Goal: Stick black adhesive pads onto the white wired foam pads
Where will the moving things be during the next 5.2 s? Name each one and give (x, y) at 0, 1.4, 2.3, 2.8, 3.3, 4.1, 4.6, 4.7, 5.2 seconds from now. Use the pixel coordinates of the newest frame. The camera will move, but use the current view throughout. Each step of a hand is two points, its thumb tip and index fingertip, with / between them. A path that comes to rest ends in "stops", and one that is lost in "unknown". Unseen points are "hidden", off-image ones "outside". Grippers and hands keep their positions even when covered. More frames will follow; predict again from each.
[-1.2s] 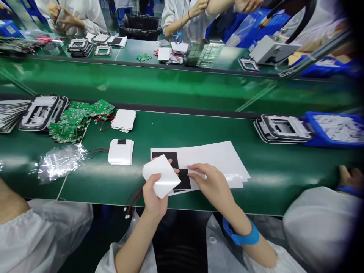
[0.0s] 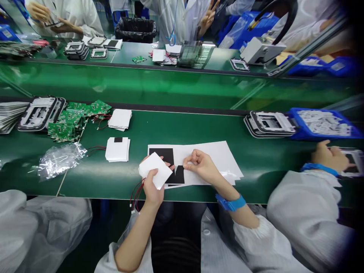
stack of white wired foam pads: (155, 171) (177, 208) (177, 208) (176, 206) (175, 203) (175, 203) (169, 198) (167, 195) (146, 186)
white wired foam pad: (156, 171) (178, 209) (178, 210) (178, 208) (176, 205) (176, 205) (171, 200) (168, 197) (149, 184)
black adhesive pad: (179, 170) (189, 202) (181, 197) (182, 197) (179, 195) (180, 192) (172, 186) (170, 184) (151, 169)
left hand: (159, 168)/(148, 152) (179, 215)/(181, 177) (178, 203)/(181, 186) (184, 205)/(183, 184) (184, 202)/(182, 184) (179, 197)/(182, 185) (172, 188)/(172, 179) (174, 189)/(172, 178) (148, 184)/(147, 165)
right hand: (183, 165)/(195, 160) (196, 193)/(212, 182) (192, 188)/(214, 172) (190, 187)/(210, 169) (188, 186)/(205, 170) (188, 185)/(204, 171) (173, 181)/(182, 162) (170, 179)/(177, 164) (152, 189)/(145, 167)

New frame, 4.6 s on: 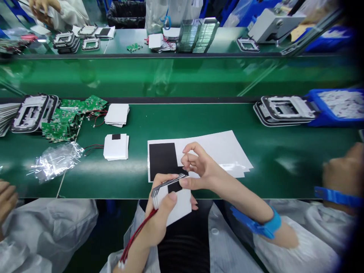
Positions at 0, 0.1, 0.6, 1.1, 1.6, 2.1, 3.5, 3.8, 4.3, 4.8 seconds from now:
stack of white wired foam pads: (172, 200) (170, 197) (146, 186) (119, 188) (93, 198) (155, 167) (181, 194) (182, 200) stops
white wired foam pad: (174, 202) (171, 198) (151, 184) (136, 169) (114, 147) stops
white wired foam pad: hidden hidden hidden (121, 188) (95, 197) (156, 167) (181, 195) (183, 202) stops
black adhesive pad: (175, 187) (173, 184) (152, 167) (131, 150) (115, 137) stops
black adhesive pad: hidden hidden hidden hidden hidden (183, 170) (202, 191) (195, 194) (189, 194) (189, 193)
left hand: (175, 189)/(175, 178) (177, 191)/(175, 177) (148, 184)/(147, 163) (123, 178)/(121, 162) (94, 191)/(93, 175) (153, 163)/(152, 146) (190, 201)/(188, 172) (190, 204)/(190, 178) (191, 202)/(190, 181) (193, 201)/(192, 181)
right hand: (176, 180)/(185, 158) (172, 179)/(179, 162) (154, 189)/(144, 165) (138, 186)/(124, 156) (116, 160)/(116, 143) (190, 170)/(185, 168) (208, 184)/(213, 190) (204, 185)/(210, 160) (198, 181)/(220, 170) (198, 183)/(221, 171)

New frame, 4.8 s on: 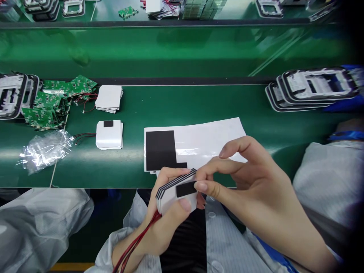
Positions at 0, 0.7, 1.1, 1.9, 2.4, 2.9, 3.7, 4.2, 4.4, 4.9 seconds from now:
stack of white wired foam pads: (176, 196) (176, 195) (175, 192) (139, 172) (105, 180) (108, 186) (159, 156) (159, 155) (158, 155) (171, 173)
white wired foam pad: (177, 198) (177, 198) (177, 195) (150, 166) (110, 134) stops
white wired foam pad: hidden hidden hidden hidden (105, 180) (109, 186) (159, 156) (159, 155) (159, 155) (172, 173)
black adhesive pad: (186, 189) (184, 185) (182, 182) (145, 150) (110, 122) stops
left hand: (190, 198)/(190, 174) (183, 190)/(187, 174) (181, 185)/(185, 171) (147, 165)/(138, 145) (104, 173)/(102, 158) (110, 179)/(111, 163) (159, 152)/(152, 137) (162, 152)/(150, 136) (161, 152)/(150, 136) (175, 173)/(173, 149)
right hand: (197, 176)/(226, 164) (198, 173)/(228, 169) (192, 172)/(214, 174) (145, 145)/(147, 151) (108, 119)/(118, 126) (101, 119)/(110, 120) (192, 167)/(184, 164) (190, 163)/(184, 165) (190, 163)/(186, 168) (210, 162)/(214, 167)

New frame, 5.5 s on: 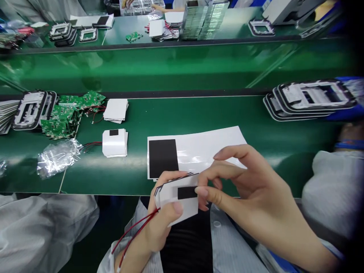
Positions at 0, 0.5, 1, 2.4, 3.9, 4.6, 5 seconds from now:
stack of white wired foam pads: (177, 200) (179, 201) (179, 201) (180, 199) (112, 188) (113, 185) (148, 175)
white wired foam pad: (179, 202) (180, 203) (180, 203) (181, 202) (114, 143) stops
white wired foam pad: hidden hidden hidden hidden (112, 188) (113, 185) (148, 175)
black adhesive pad: (187, 193) (187, 192) (187, 191) (188, 188) (111, 133) stops
left hand: (179, 204)/(183, 174) (183, 202)/(188, 179) (184, 198)/(189, 180) (186, 192)/(190, 179) (110, 180)/(112, 165) (101, 174)/(113, 164) (139, 160)/(150, 154)
right hand: (198, 184)/(211, 163) (199, 184)/(218, 168) (197, 183)/(218, 167) (200, 180)/(217, 175) (111, 131)/(110, 134) (118, 128)/(121, 127) (181, 157)/(180, 146)

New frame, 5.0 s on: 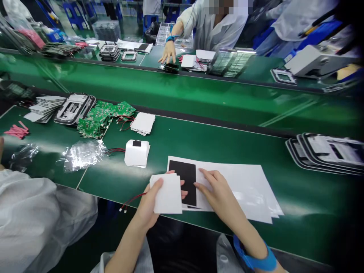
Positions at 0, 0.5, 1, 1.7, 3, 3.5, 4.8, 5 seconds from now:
stack of white wired foam pads: (167, 193) (170, 179) (170, 176) (169, 177) (192, 215) (200, 230) (197, 222) (198, 221)
white wired foam pad: (167, 193) (170, 179) (171, 176) (170, 177) (193, 218) (204, 238) (203, 226) (203, 225)
black adhesive pad: (190, 167) (190, 167) (196, 170) (199, 175) hidden (239, 252) (214, 215) (212, 212)
left hand: (162, 177)/(170, 171) (164, 167)/(169, 161) (164, 164)/(167, 159) (165, 167)/(165, 161) (190, 204)/(190, 169) (185, 210)/(207, 193) (204, 215)/(205, 193) (204, 214)/(206, 192)
right hand: (199, 182)/(198, 171) (198, 172)/(193, 171) (199, 170)/(197, 174) (202, 171)/(202, 175) unknown

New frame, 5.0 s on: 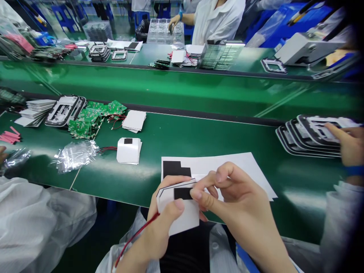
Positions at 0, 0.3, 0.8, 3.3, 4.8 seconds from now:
stack of white wired foam pads: (179, 206) (177, 205) (176, 204) (147, 188) (173, 180)
white wired foam pad: (180, 208) (179, 206) (177, 207) (128, 149) (128, 149)
black adhesive pad: (183, 193) (181, 192) (180, 192) (129, 139) (129, 139)
left hand: (184, 199)/(188, 180) (184, 195)/(188, 180) (182, 194)/(186, 181) (147, 173)/(164, 174) (172, 170)/(175, 166)
right hand: (193, 185)/(220, 187) (191, 184)/(219, 186) (190, 187)/(218, 195) (192, 173)/(188, 170) (195, 170)/(194, 173)

